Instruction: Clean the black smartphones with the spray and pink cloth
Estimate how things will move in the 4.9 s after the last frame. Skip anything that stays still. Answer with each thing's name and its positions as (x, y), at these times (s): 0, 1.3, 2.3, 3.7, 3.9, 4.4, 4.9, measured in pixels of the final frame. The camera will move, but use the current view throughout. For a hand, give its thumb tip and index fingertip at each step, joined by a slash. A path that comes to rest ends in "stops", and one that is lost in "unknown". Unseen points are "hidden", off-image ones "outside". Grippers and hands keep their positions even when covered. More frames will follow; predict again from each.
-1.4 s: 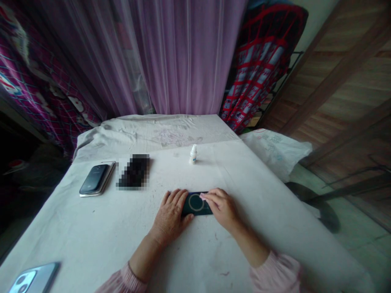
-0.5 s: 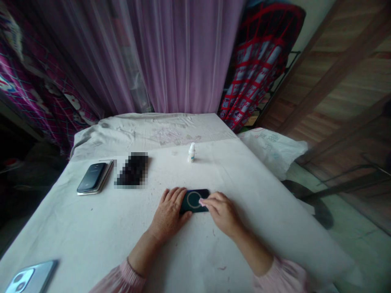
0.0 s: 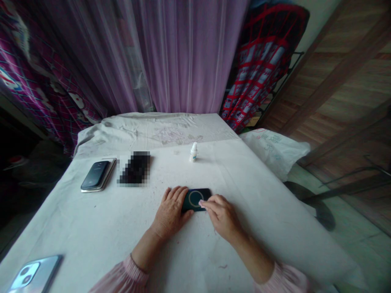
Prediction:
small pink cloth: (202, 203) (202, 190) (203, 186) (201, 186) (203, 187) (204, 188) (211, 198)
right hand: (207, 205)/(199, 202) (207, 191)/(200, 191) (207, 187)/(200, 186) (201, 182)/(198, 186) (204, 186)/(200, 187) (204, 185)/(201, 188) (212, 196)/(207, 198)

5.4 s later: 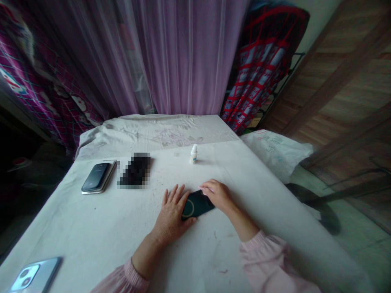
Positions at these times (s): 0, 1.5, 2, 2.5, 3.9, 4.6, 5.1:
small pink cloth: (203, 190) (189, 189) (191, 189) (195, 193) (223, 190) (210, 188) (209, 191)
left hand: (193, 217)/(189, 194) (186, 209)/(188, 200) (186, 209)/(189, 201) (195, 218)/(188, 200) (187, 215)/(187, 193) stops
right hand: (203, 187)/(199, 189) (190, 187)/(184, 188) (192, 187)/(186, 188) (196, 190)/(190, 190) (221, 184)/(221, 186) (210, 184)/(205, 182) (211, 190)/(205, 185)

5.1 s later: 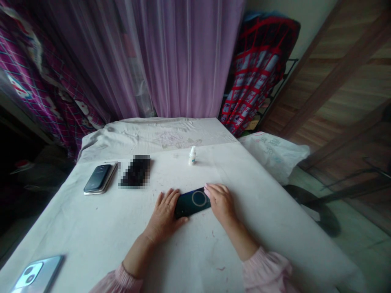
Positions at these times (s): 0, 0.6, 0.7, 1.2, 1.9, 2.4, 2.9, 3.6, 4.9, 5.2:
small pink cloth: (207, 191) (185, 194) (183, 195) (196, 191) (206, 189) (191, 196) (181, 191) (182, 192) (200, 190) (187, 194)
left hand: (186, 218)/(181, 194) (181, 217)/(176, 197) (180, 218)/(176, 197) (179, 217)/(176, 196) (180, 217)/(176, 197) (181, 215)/(177, 195) (181, 213)/(178, 193) stops
right hand: (209, 190)/(203, 186) (183, 212)/(181, 196) (184, 212)/(181, 197) (194, 194)/(193, 188) (207, 192)/(203, 183) (192, 204)/(188, 193) (179, 201)/(177, 191) (182, 202)/(179, 190) (201, 199)/(197, 186) (187, 206)/(184, 191)

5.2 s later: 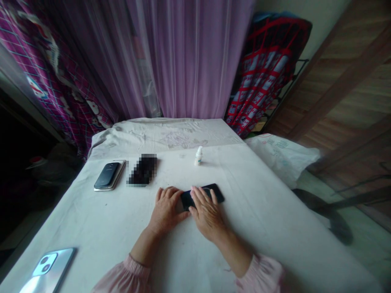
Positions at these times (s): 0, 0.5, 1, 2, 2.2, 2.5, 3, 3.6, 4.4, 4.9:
black smartphone with ring marking: (202, 197) (200, 198) (200, 198) (200, 199) (202, 198) (200, 199) (201, 198) (190, 205) (189, 197) (189, 188)
small pink cloth: (193, 194) (210, 194) (211, 199) (199, 193) (217, 190) (198, 192) (217, 191) (200, 222) (197, 186) (215, 186)
left hand: (190, 212)/(185, 193) (189, 213)/(184, 192) (189, 213)/(184, 192) (187, 212)/(185, 192) (188, 212)/(185, 192) (189, 212)/(184, 192) (188, 212)/(183, 192) (178, 197)/(177, 193) (186, 213)/(183, 190) (177, 198)/(174, 182)
right hand: (193, 206)/(190, 191) (216, 199)/(208, 188) (212, 193)/(205, 189) (198, 188)/(196, 188) (216, 184)/(214, 184) (199, 189)/(196, 188) (219, 185)/(214, 184) (203, 218)/(197, 218) (197, 187)/(194, 185) (218, 180)/(212, 177)

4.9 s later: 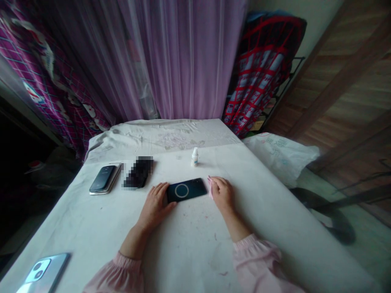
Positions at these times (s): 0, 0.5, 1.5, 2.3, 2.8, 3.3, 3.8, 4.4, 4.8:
small pink cloth: (211, 187) (193, 182) (179, 187) (180, 193) (186, 183) (203, 181) (206, 188) (213, 200) (224, 202)
right hand: (215, 181)/(208, 179) (196, 182)/(190, 181) (180, 187)/(175, 185) (185, 195)/(177, 192) (188, 182)/(184, 182) (208, 181)/(202, 180) (210, 187)/(204, 187) (215, 192)/(209, 193) (220, 194)/(214, 191)

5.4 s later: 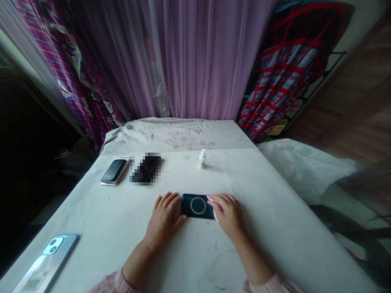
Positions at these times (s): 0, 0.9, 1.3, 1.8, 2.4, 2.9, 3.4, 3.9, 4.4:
black smartphone with ring marking: (199, 206) (193, 200) stops
small pink cloth: (211, 203) (212, 190) (208, 190) (199, 189) (195, 189) (210, 191) (209, 188) (212, 195) (213, 200)
left hand: (183, 214)/(180, 197) (192, 218)/(189, 195) (188, 213)/(183, 188) (189, 210)/(186, 190) stops
right hand: (211, 199)/(208, 198) (214, 186)/(208, 183) (210, 185)/(205, 184) (201, 188)/(197, 188) (196, 188)/(193, 189) (212, 191)/(208, 190) (211, 187)/(207, 188) (214, 194)/(209, 194) (215, 198)/(212, 197)

